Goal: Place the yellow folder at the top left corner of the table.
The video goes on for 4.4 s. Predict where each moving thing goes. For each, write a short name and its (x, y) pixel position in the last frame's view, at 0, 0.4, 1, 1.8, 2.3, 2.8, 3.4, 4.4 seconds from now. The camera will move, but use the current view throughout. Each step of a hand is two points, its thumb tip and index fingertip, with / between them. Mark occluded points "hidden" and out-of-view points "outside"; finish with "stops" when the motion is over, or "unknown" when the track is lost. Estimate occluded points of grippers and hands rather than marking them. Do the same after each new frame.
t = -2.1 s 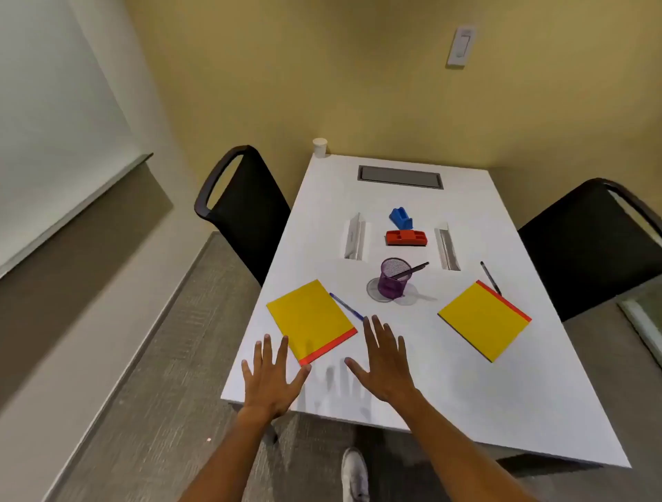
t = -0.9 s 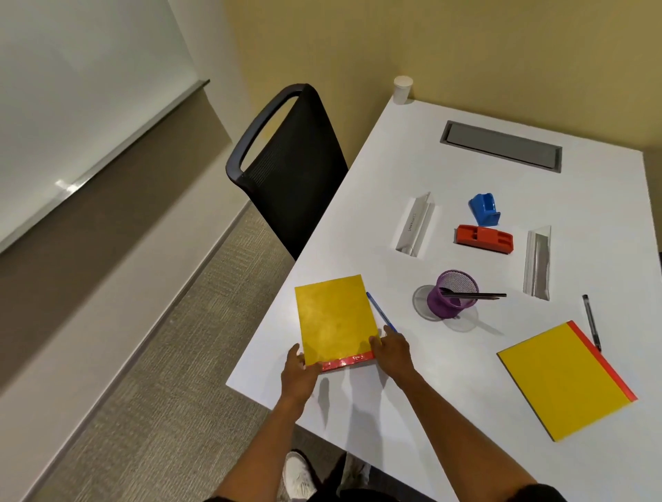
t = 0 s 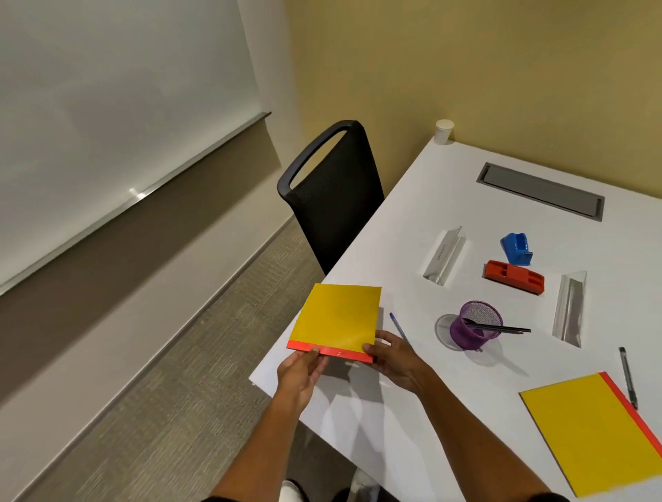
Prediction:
yellow folder with red edge: (337, 321) (291, 316) (172, 352) (167, 273) (215, 196) (245, 144) (308, 100) (439, 92)
left hand: (318, 353)/(318, 347) (275, 347)/(276, 341) (109, 379)/(121, 370) (111, 288)/(119, 286) (176, 209)/(181, 210) (224, 155)/(226, 154) (286, 106)/(290, 108) (419, 96)/(420, 91)
right hand: (363, 348)/(364, 336) (316, 340)/(317, 326) (209, 338)/(215, 334) (193, 285)/(199, 278) (224, 214)/(231, 209) (245, 162)/(253, 160) (307, 113)/(310, 109) (429, 108)/(443, 104)

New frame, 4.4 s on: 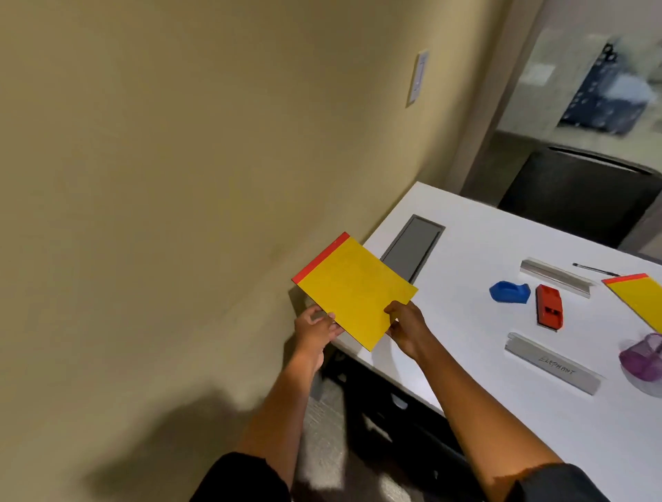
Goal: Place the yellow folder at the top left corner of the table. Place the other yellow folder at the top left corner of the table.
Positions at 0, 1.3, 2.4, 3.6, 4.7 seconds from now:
yellow folder with red edge: (355, 289) (403, 241) stops
left hand: (334, 319)/(330, 315) (391, 253)/(393, 251) (384, 241)/(383, 237) (409, 252)/(401, 233) (514, 375)/(507, 328)
right hand: (386, 313)/(385, 292) (424, 245)/(432, 244) (421, 246)/(424, 247) (429, 244)/(451, 238) (558, 366)/(628, 363)

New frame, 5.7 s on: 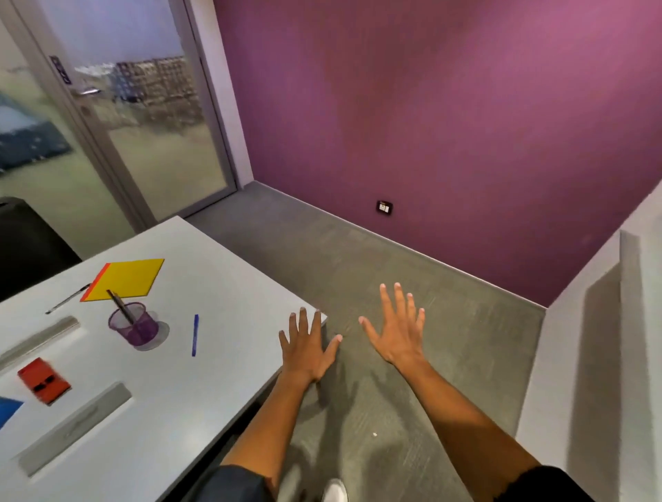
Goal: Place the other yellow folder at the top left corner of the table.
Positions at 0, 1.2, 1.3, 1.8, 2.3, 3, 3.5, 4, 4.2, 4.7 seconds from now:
yellow folder with red edge: (124, 279) (124, 279) (124, 279) (124, 279) (124, 279) (124, 279) (131, 279) (142, 276) (144, 272) (158, 263)
left hand: (339, 333)/(317, 309) (318, 213)/(297, 211) (310, 210)/(288, 210) (247, 226)/(225, 235) (187, 235)/(165, 248) (138, 267)/(123, 286) (135, 265)/(124, 285) (151, 268)/(148, 271) (162, 263)/(154, 263) (189, 250)/(181, 250)
right hand: (363, 318)/(385, 286) (327, 198)/(329, 182) (318, 197)/(317, 181) (252, 208)/(242, 194) (190, 221)/(175, 211) (149, 254)/(134, 252) (137, 254)/(131, 254) (151, 252)/(149, 255) (154, 248)/(152, 251) (161, 239)/(159, 241)

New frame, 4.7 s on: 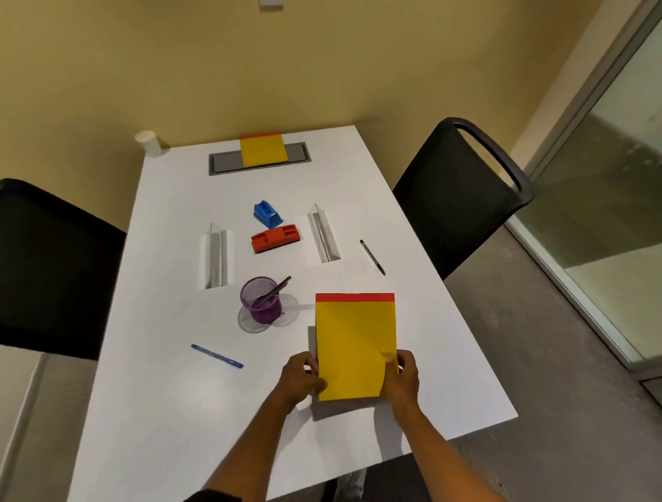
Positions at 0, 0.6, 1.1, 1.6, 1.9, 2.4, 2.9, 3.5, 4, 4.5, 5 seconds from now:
yellow folder with red edge: (356, 345) (215, 431) (41, 428) outside outside outside outside (19, 127) (102, 121) (154, 124) (211, 137)
left hand: (322, 392)/(314, 377) outside/(146, 493) outside outside outside outside outside outside (65, 115)/(71, 110) (116, 112)/(119, 106) (181, 125)/(190, 121)
right hand: (390, 360)/(388, 355) (253, 448)/(263, 424) (77, 426)/(81, 412) outside outside outside outside (20, 125)/(26, 122) (92, 116)/(94, 113) (142, 132)/(157, 148) (192, 148)/(203, 152)

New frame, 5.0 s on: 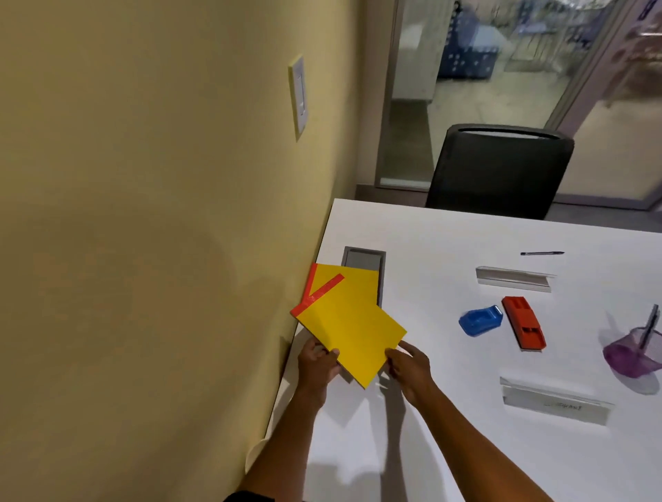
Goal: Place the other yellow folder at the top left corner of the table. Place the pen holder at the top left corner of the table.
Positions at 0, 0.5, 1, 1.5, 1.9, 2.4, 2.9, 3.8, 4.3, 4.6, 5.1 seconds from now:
yellow folder with red edge: (349, 329) (350, 306) (343, 293) stops
left hand: (339, 356)/(336, 338) (346, 331)/(342, 327) (342, 315)/(342, 315) (331, 315)/(332, 319) (329, 307)/(315, 309) (366, 331)/(342, 304) (408, 422)/(379, 370) outside outside outside outside
right hand: (387, 357)/(388, 347) (385, 316)/(392, 301) (379, 289)/(380, 275) (381, 292)/(377, 289) (373, 287)/(379, 279) (381, 321)/(405, 297) (425, 399)/(464, 363) outside outside outside outside

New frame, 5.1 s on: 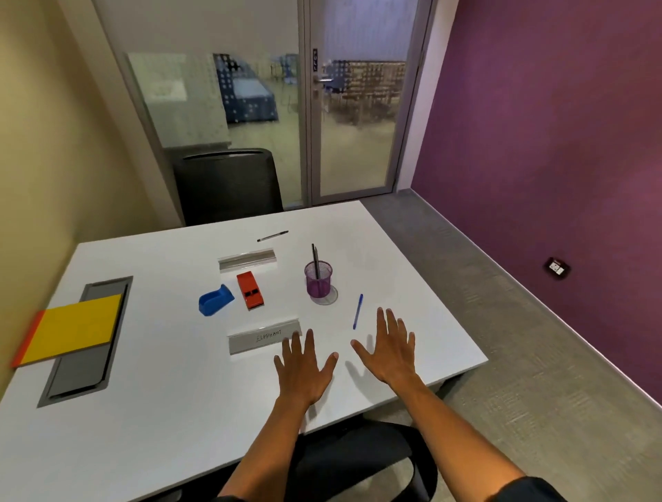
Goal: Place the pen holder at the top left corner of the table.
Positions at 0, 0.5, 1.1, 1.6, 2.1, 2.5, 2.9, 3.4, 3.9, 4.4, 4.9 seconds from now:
purple mesh pen holder: (319, 278) (319, 278) (319, 278) (317, 277) (317, 275) (303, 276) (253, 294) (132, 369) (31, 419) (6, 410) (4, 411)
left hand: (334, 351)/(307, 328) (325, 332)/(298, 313) (323, 301)/(298, 291) (319, 292)/(298, 280) (309, 292)/(285, 278) (291, 289)/(261, 274) (226, 328)/(186, 308) (23, 491)/outside outside outside outside
right hand: (353, 339)/(382, 308) (334, 325)/(355, 295) (327, 291)/(341, 267) (314, 284)/(323, 267) (314, 281)/(324, 265) (299, 286)/(308, 263) (246, 314)/(256, 281) (110, 406)/(136, 353) outside/(34, 397) outside/(8, 390) outside/(4, 394)

